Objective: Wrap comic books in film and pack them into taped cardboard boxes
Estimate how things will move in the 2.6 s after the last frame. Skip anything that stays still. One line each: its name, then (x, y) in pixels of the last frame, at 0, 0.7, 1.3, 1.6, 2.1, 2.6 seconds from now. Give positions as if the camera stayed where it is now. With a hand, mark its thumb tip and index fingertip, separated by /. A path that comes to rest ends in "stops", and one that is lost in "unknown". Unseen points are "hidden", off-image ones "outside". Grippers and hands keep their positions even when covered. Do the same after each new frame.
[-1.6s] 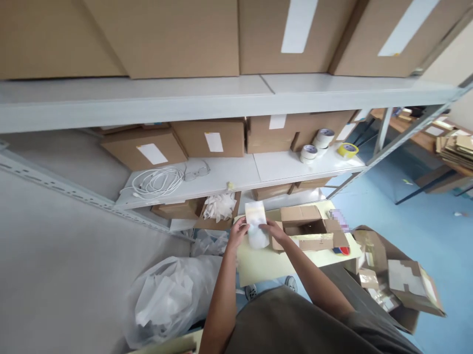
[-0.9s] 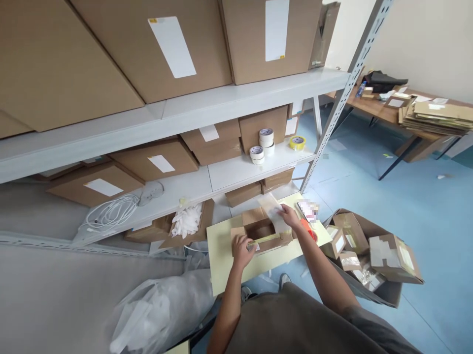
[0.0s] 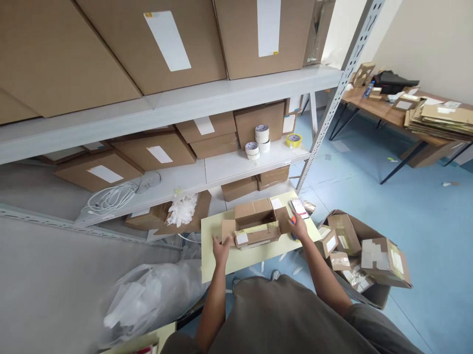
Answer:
left hand: (231, 236)/(221, 230) (242, 238)/(242, 242) (248, 254)/(246, 233) (251, 262)/(246, 238) (239, 238)/(232, 226) (237, 213)/(235, 212)
right hand: (287, 220)/(288, 210) (279, 218)/(276, 216) (286, 217)/(292, 212) (270, 227)/(271, 217) (275, 223)/(277, 215) (273, 229)/(276, 220)

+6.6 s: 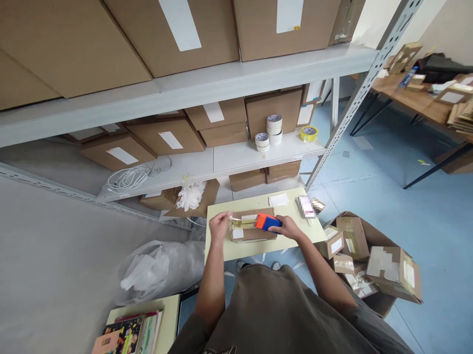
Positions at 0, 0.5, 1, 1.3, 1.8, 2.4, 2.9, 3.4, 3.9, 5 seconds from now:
small cardboard shipping box: (251, 226) (251, 226) (252, 226) (253, 224) (253, 224) (235, 225) (220, 225) (249, 225) (227, 223) (258, 225)
orange and blue tape dispenser: (268, 223) (267, 220) (266, 219) (265, 219) (292, 221) (233, 214) (225, 215) (292, 228) (240, 217) (292, 226)
left hand: (230, 213)/(230, 214) (227, 221)/(227, 227) (232, 223)/(231, 224) (237, 221)/(237, 223) (240, 220)/(238, 223) unknown
right hand: (268, 230)/(274, 227) (268, 223)/(274, 219) (265, 224)/(272, 218) (263, 224)/(272, 219) (286, 220)/(297, 220) (228, 213)/(240, 214) (221, 217)/(230, 210) (283, 226)/(296, 228) (236, 217)/(247, 218) (286, 226)/(295, 225)

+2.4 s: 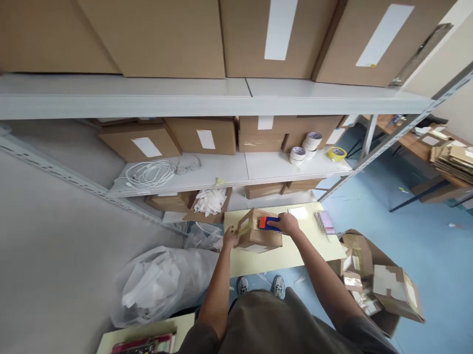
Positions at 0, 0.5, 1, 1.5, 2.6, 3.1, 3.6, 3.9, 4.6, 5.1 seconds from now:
small cardboard shipping box: (276, 235) (263, 234) (290, 236) (265, 232) (293, 237) (272, 230) (264, 232) (264, 229) stops
orange and blue tape dispenser: (269, 223) (260, 224) (328, 242) (275, 227) (324, 240) (288, 228) (264, 227) (304, 227) (308, 232) (309, 236)
right hand: (267, 222)/(277, 224) (259, 225)/(267, 219) (322, 239)/(333, 242) (275, 226)/(284, 228) (323, 239)/(330, 239) (291, 227)/(299, 228) (265, 227)/(271, 222) (302, 227)/(309, 225) (308, 238)/(308, 236) (281, 225)/(276, 226)

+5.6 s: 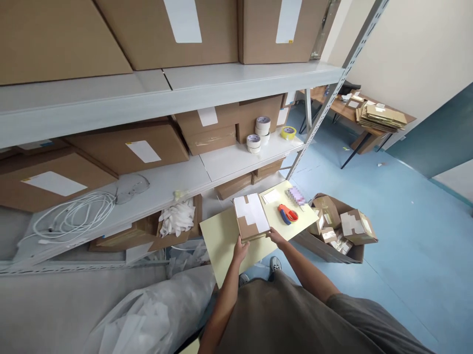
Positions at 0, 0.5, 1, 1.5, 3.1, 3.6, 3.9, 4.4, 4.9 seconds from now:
small cardboard shipping box: (251, 216) (251, 208) stops
white shipping label: (271, 197) (271, 197) (271, 197) (270, 196) (297, 187) (301, 184) (293, 187) (256, 190) (247, 187)
left hand: (250, 239)/(243, 230) (252, 233)/(244, 223) (272, 202)/(269, 197) (268, 198)/(265, 199) (289, 189)/(283, 192) (287, 186)/(282, 189) (287, 180)/(282, 181) (265, 194)/(262, 196) (251, 194)/(249, 194)
right hand: (267, 235)/(263, 228) (268, 227)/(263, 217) (278, 202)/(277, 195) (277, 204)/(272, 198) (303, 187)/(301, 189) (309, 181)/(308, 185) (301, 184)/(301, 185) (277, 190)/(274, 192) (263, 192)/(262, 195)

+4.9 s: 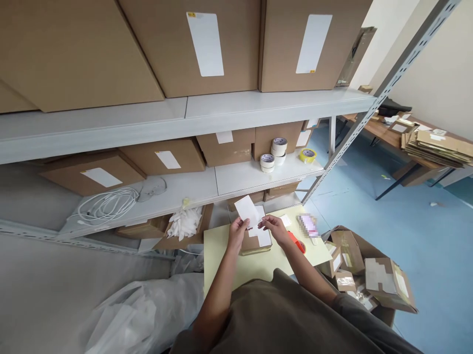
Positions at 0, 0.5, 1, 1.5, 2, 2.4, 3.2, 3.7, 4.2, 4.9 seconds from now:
white shipping label: (248, 210) (250, 212) (259, 215) (283, 231) (280, 228) (278, 225) (268, 232) (183, 248) (158, 268) (161, 269)
label backing paper: hidden hidden hidden hidden hidden hidden hidden (229, 238) (191, 221) (183, 225)
left hand: (250, 219)/(250, 217) (251, 220)/(251, 218) (263, 223)/(260, 221) (285, 227)/(283, 223) (281, 226)/(282, 224) (279, 226)/(279, 225) (269, 230)/(270, 237) (170, 255)/(179, 256) (147, 274)/(158, 273) (158, 271)/(167, 272)
right hand: (261, 220)/(261, 222) (265, 220)/(264, 222) (277, 222)/(276, 226) (286, 224)/(283, 229) (283, 224)/(281, 228) (280, 224)/(279, 228) (268, 232)/(270, 234) (232, 231)/(237, 230) (188, 222)/(193, 217) (180, 237)/(185, 223)

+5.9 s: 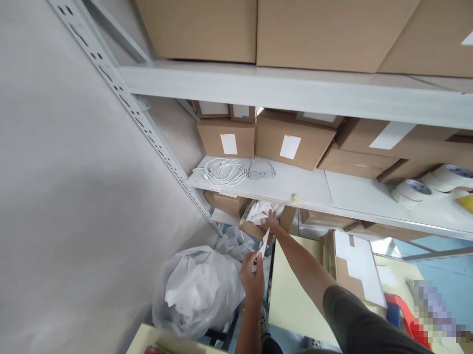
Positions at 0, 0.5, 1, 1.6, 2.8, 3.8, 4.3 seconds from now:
small cardboard shipping box: (353, 267) (353, 267) (353, 267) (353, 267) (353, 267) (350, 256) (324, 246)
white shipping label: (264, 244) (268, 243) (300, 246) (359, 266) (345, 269) (344, 265) (310, 237)
left hand: (259, 255)/(263, 253) (262, 254)/(265, 252) (306, 259)/(304, 261) (350, 272)/(340, 270) (334, 273)/(334, 271) (344, 268)/(345, 257) (327, 258)/(313, 244)
right hand: (259, 224)/(263, 213) (264, 222)/(268, 206) (313, 251)/(302, 257) (369, 275)/(355, 272) (351, 280)/(356, 279) (355, 301)/(350, 280) (343, 268)/(334, 267)

